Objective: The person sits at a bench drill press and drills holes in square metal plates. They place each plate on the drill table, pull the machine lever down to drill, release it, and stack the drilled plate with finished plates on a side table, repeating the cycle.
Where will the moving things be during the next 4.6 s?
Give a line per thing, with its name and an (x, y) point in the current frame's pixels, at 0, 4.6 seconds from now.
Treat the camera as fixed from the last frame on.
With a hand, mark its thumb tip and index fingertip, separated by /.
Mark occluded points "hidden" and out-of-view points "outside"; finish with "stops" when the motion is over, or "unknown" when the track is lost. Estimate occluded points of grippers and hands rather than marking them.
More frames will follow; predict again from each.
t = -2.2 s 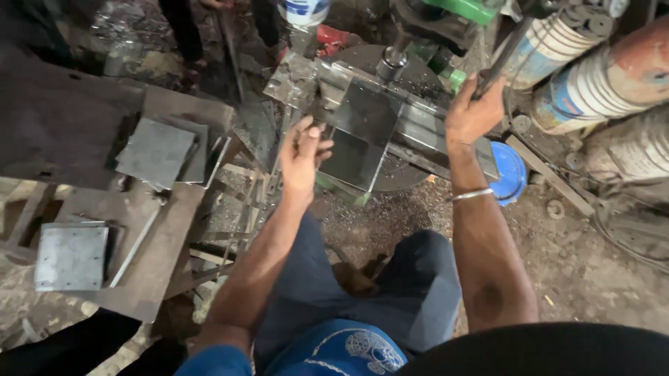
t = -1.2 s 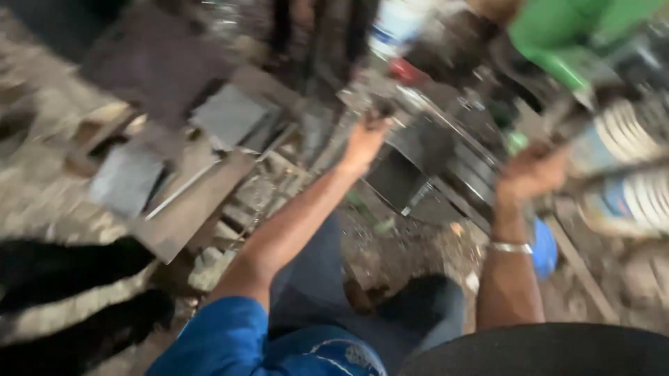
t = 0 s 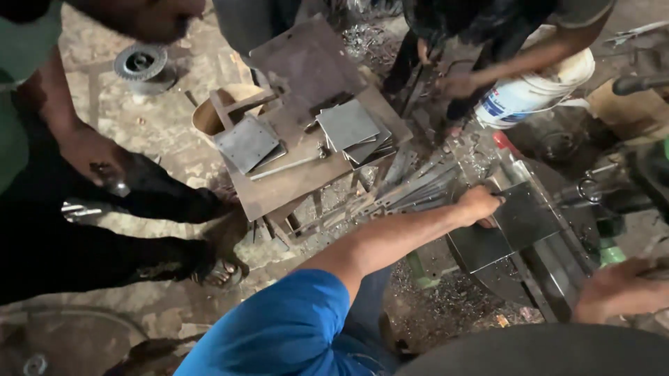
square metal plate: (526, 216) (302, 165)
drill press feed lever with black grips: (653, 272) outside
left hand: (503, 200)/(498, 200) (458, 234)/(452, 224)
right hand: (610, 258)/(628, 252) outside

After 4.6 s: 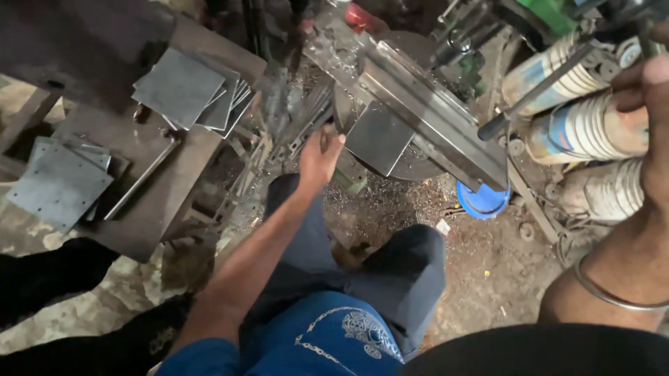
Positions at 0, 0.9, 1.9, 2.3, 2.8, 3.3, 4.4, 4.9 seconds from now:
square metal plate: (378, 138) (387, 120) (381, 107) (385, 105) (391, 103) (394, 108) (402, 115) (406, 115)
drill press feed lever with black grips: (554, 75) (572, 84) (553, 107) (546, 117) (625, 80) (639, 80) (601, 80) (563, 92)
left hand: (344, 136)/(335, 127) (365, 132)/(357, 133) (375, 112)/(371, 108) (383, 115)/(380, 111) (387, 113)/(383, 109) (393, 120)/(389, 118) (401, 127)/(397, 122) (404, 127)/(401, 126)
right hand: (658, 98)/(630, 94) (634, 62)/(622, 78) (586, 92)/(595, 67) (570, 98)/(582, 84) (531, 111)/(543, 102) (536, 106)/(545, 97) (505, 109)/(510, 99) (495, 120)/(546, 99)

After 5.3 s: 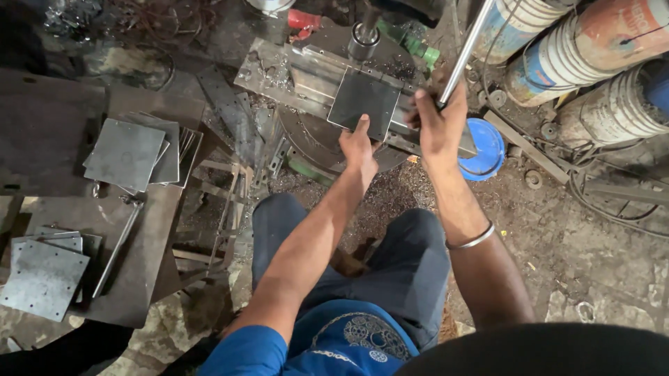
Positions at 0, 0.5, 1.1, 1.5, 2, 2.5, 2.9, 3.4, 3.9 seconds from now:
drill press feed lever with black grips: (467, 50) (471, 42) (476, 46) (473, 54) (466, 47) (456, 46) (463, 35) (464, 29) (454, 19)
left hand: (365, 116)/(362, 116) (369, 115)/(367, 114) (360, 122)/(364, 121) (341, 130)/(346, 132) (361, 136)/(367, 140) (361, 139)/(366, 144) (357, 132)/(362, 135) stops
right hand: (420, 92)/(440, 70) (432, 67)/(435, 71) (449, 57)/(453, 58) (455, 55)/(457, 57) (450, 52)/(458, 51) (447, 47)/(454, 50) (447, 48)/(454, 48) (450, 45)/(458, 44) (444, 43)/(452, 46)

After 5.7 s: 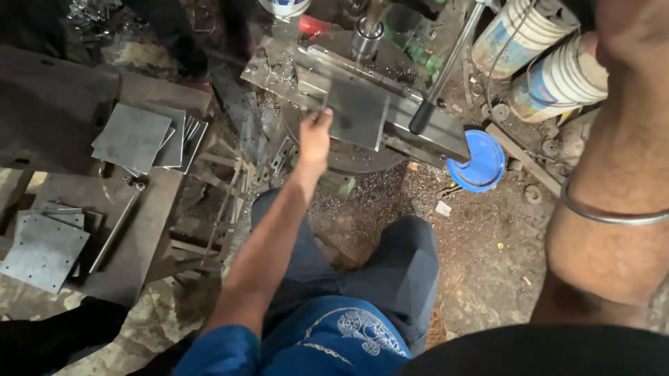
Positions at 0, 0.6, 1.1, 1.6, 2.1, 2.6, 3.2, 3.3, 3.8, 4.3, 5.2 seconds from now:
square metal plate: (355, 114) (341, 92) (349, 105) (334, 122) (327, 127) (332, 123) (336, 123) (337, 123) (348, 86) stops
drill press feed lever with black grips: hidden hidden hidden outside (448, 31) (448, 31) (443, 40) (444, 35) (459, 38) (451, 34) (467, 24)
left hand: (333, 112)/(339, 120) (328, 105)/(327, 103) (345, 117)/(348, 116) (320, 132)/(322, 130) (315, 137)/(315, 144) (315, 136)/(316, 150) (329, 127)/(330, 134) (330, 128)/(333, 131) (346, 97)/(346, 97) stops

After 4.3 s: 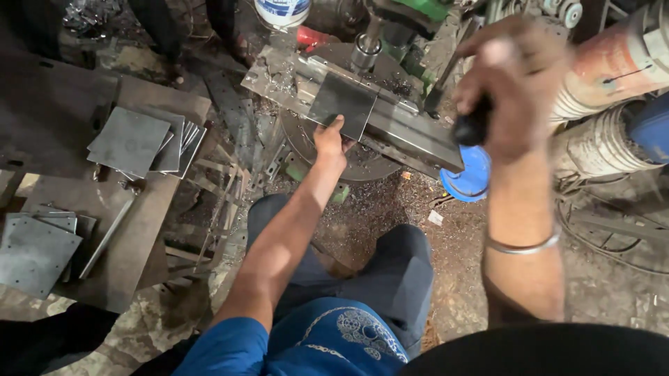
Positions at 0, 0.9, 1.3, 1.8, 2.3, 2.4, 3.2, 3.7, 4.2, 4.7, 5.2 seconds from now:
square metal plate: (342, 106) (345, 104) (340, 101) (338, 133) (349, 133) (351, 133) (340, 124) (339, 128) (335, 127) stops
drill press feed lever with black grips: (452, 68) (466, 52) (468, 38) (490, 50) (482, 55) (479, 61) (471, 52) (468, 54) (468, 48) (467, 44) (464, 56)
left hand: (342, 117)/(340, 115) (342, 115)/(341, 114) (335, 113)/(335, 107) (321, 118)/(314, 111) (327, 122)/(325, 120) (328, 125)/(329, 124) (341, 119)/(343, 117) (338, 123)/(338, 124) stops
right hand: (494, 42)/(473, 54) (429, 81)/(439, 75) (442, 73)/(452, 72) (452, 84)/(466, 85) (454, 86)/(459, 97) (454, 88)/(459, 98) (437, 89)/(446, 88) (440, 85)/(448, 88) (439, 81)/(449, 83) (441, 75)/(454, 73) (423, 95)/(442, 92)

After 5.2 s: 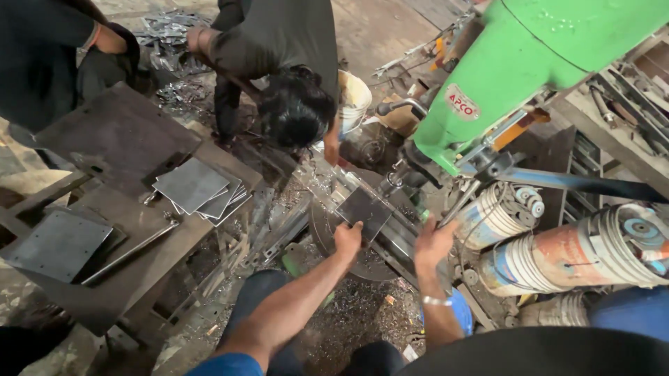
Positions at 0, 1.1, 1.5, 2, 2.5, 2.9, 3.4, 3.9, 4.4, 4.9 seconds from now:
square metal plate: (364, 214) (341, 241) (347, 255) stops
drill press feed lever with black grips: (466, 196) (463, 204) (460, 213) (461, 226) (465, 225) (465, 224) (472, 224) stops
left hand: (360, 220)/(360, 223) (332, 245)/(326, 261) (406, 186)/(385, 196) outside/(527, 3) (503, 40)/(492, 37) (490, 39)/(485, 41) (502, 40)/(499, 31) (511, 39)/(507, 25) stops
right hand: (433, 213)/(448, 215) (551, 139)/(543, 123) (547, 150)/(541, 136) (555, 156)/(544, 148) (565, 162)/(555, 156) (561, 162)/(552, 156) (566, 163)/(558, 155) stops

